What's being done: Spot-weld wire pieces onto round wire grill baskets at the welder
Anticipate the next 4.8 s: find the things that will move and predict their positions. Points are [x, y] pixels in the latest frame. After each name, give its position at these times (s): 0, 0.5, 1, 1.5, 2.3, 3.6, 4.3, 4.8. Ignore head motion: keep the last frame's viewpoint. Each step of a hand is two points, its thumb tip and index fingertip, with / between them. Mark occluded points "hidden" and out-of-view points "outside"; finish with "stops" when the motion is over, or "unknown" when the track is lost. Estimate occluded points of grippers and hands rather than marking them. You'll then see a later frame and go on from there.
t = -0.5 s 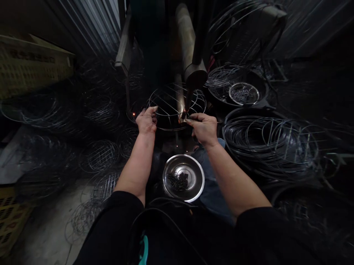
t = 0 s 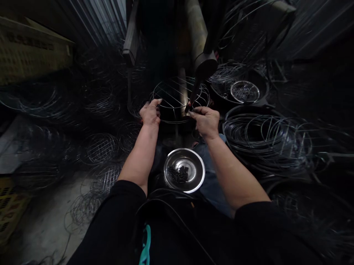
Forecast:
left hand: [161, 98]/[155, 102] [160, 95]/[152, 95] [161, 95]/[154, 96] [160, 95]/[156, 97] [158, 96]/[152, 98] [164, 91]/[157, 89] stops
right hand: [190, 111]/[190, 110] [186, 120]/[184, 115] [182, 118]/[181, 117] [182, 119]/[181, 117] [186, 119]/[181, 113] [192, 115]/[187, 112] stops

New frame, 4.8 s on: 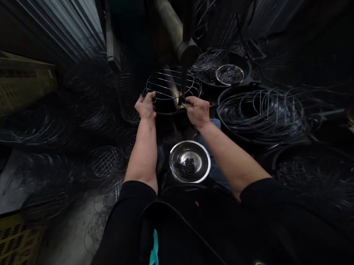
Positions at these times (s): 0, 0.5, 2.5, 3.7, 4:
round wire grill basket: [174, 90] [173, 91] [172, 99] [174, 99] [171, 93]
short wire piece: hidden hidden hidden [192, 124] [183, 113]
left hand: [154, 91]/[147, 91] [154, 91]/[148, 92] [152, 94]/[142, 90] [156, 104]/[140, 100] [153, 104]/[138, 98]
right hand: [184, 104]/[181, 104] [184, 105]/[182, 104] [182, 166]/[179, 164] [191, 127]/[190, 126] [184, 115]/[183, 114]

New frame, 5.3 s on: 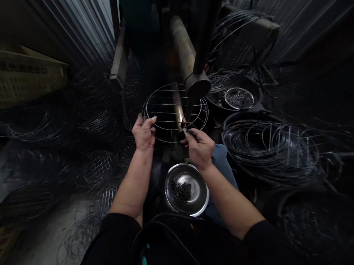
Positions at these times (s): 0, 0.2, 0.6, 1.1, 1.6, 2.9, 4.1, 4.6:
right hand: [186, 133]/[184, 131] [187, 132]/[185, 131] [187, 129]/[186, 129] [188, 129]/[186, 128] [188, 132]/[186, 133] [177, 190]/[175, 191] [190, 134]/[186, 132] [188, 132]/[187, 131]

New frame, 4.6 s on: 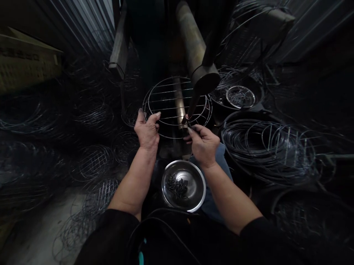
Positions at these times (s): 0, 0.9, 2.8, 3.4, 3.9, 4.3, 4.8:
round wire grill basket: [178, 107] [178, 105] [174, 115] [176, 114] [174, 110] [172, 108] [176, 109]
left hand: [159, 113]/[145, 103] [159, 109]/[147, 102] [156, 120]/[136, 112] [158, 121]/[138, 113] unknown
right hand: [189, 129]/[188, 128] [188, 126]/[186, 126] [200, 172]/[194, 169] [212, 169]/[206, 167] [190, 135]/[185, 138] [186, 126]/[183, 126] [189, 131]/[188, 129]

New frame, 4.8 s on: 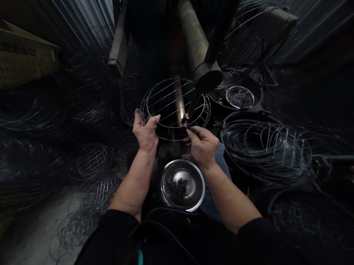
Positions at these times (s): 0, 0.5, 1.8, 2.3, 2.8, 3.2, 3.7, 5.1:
short wire piece: hidden hidden hidden hidden hidden [204, 163] [187, 127] [187, 123]
left hand: [159, 115]/[140, 105] [159, 113]/[142, 103] [158, 110]/[141, 103] [156, 105]/[141, 99] [154, 112]/[138, 106] [155, 117]/[140, 109] [159, 117]/[145, 108] [158, 110]/[144, 99]
right hand: [188, 131]/[187, 128] [189, 128]/[187, 127] [188, 128]/[186, 127] [188, 150]/[184, 145] unknown

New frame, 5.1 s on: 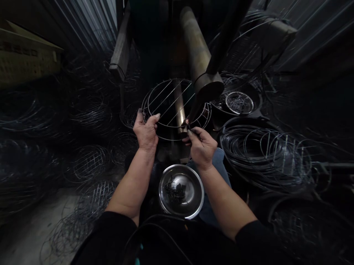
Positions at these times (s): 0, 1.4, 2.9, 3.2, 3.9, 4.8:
round wire grill basket: [176, 109] hidden [177, 121] [176, 122] [178, 122] [174, 113]
short wire piece: hidden hidden hidden hidden [230, 195] [184, 134]
right hand: [189, 131]/[188, 131] [175, 191]/[172, 190] [204, 173]/[198, 174] [235, 195]/[230, 199] [228, 195]/[228, 191] [184, 134]/[184, 134]

